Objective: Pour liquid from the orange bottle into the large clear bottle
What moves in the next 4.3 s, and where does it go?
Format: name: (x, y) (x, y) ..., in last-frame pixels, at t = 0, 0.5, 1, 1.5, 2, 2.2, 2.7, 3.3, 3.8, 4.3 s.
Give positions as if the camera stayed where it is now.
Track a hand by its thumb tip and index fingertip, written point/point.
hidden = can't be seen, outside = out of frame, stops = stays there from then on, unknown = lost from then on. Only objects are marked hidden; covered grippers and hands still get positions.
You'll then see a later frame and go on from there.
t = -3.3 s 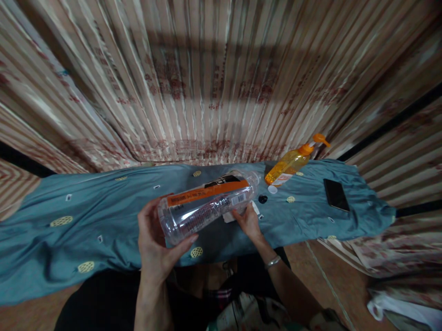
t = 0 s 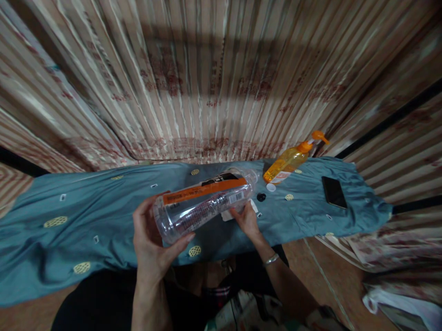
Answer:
large clear bottle with orange label: (204, 204) (203, 202) (202, 198) (200, 196) (201, 199) (201, 200) (205, 201) (206, 204) stops
left hand: (198, 234)/(156, 200) (196, 228)/(155, 196) (187, 220)/(155, 189) (181, 218)/(154, 185) (183, 222)/(153, 191) (186, 223)/(152, 194) (192, 225)/(162, 188) (196, 229)/(164, 196) (198, 232)/(165, 199) (200, 235)/(161, 202)

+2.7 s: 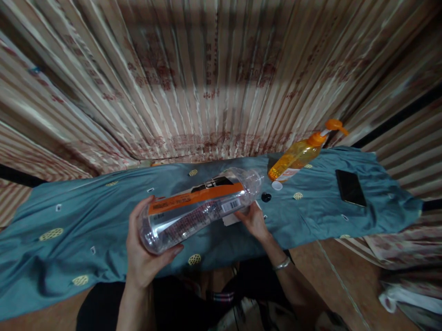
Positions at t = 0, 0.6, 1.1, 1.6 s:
left hand: (185, 241)/(152, 198) (189, 246)/(154, 207) (192, 248)/(156, 210) (195, 251)/(152, 214)

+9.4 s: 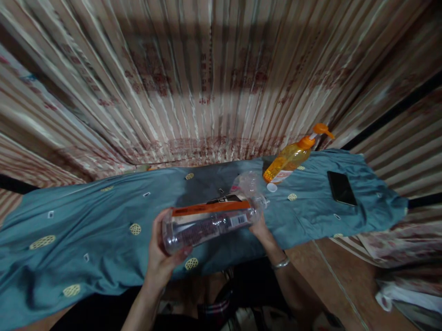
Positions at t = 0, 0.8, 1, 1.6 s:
large clear bottle with orange label: (213, 222) (193, 199) stops
left hand: (189, 242)/(170, 212) (167, 220)/(164, 205) (167, 220)/(166, 207) (166, 221)/(166, 212)
right hand: (236, 209)/(236, 206) (239, 196)/(248, 192) (241, 194)/(250, 187) (233, 197)/(242, 191)

